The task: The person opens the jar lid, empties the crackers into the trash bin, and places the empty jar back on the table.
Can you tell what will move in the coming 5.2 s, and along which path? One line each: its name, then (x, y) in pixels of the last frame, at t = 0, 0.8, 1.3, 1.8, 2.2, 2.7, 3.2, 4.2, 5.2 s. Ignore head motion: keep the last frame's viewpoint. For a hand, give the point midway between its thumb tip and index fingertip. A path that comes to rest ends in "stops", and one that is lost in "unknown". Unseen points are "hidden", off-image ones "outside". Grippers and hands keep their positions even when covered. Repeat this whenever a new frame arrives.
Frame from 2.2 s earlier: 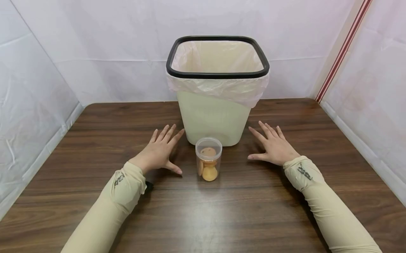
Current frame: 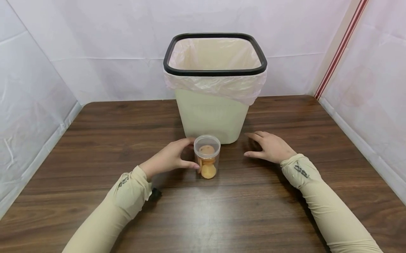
clear round jar lid: (207, 145) (208, 145) (209, 143) (212, 144) (214, 145) (216, 146) (218, 148) (222, 149) (224, 151)
left hand: (197, 153) (203, 155) (204, 154) (205, 154) (206, 154) (207, 154) (209, 155) (211, 157) (212, 159)
right hand: (240, 143) (237, 142) (237, 141) (234, 138) (232, 138) (231, 138) (230, 138) (226, 140) (221, 146)

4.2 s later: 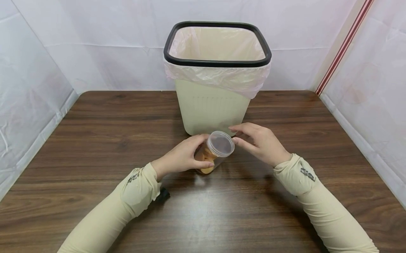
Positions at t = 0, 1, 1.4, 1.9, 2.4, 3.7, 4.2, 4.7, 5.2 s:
clear round jar lid: (221, 143) (224, 146) (224, 146) (225, 147) (224, 147) (225, 149) stops
right hand: (226, 134) (221, 140) (218, 143) (217, 146) (216, 146) (217, 148) stops

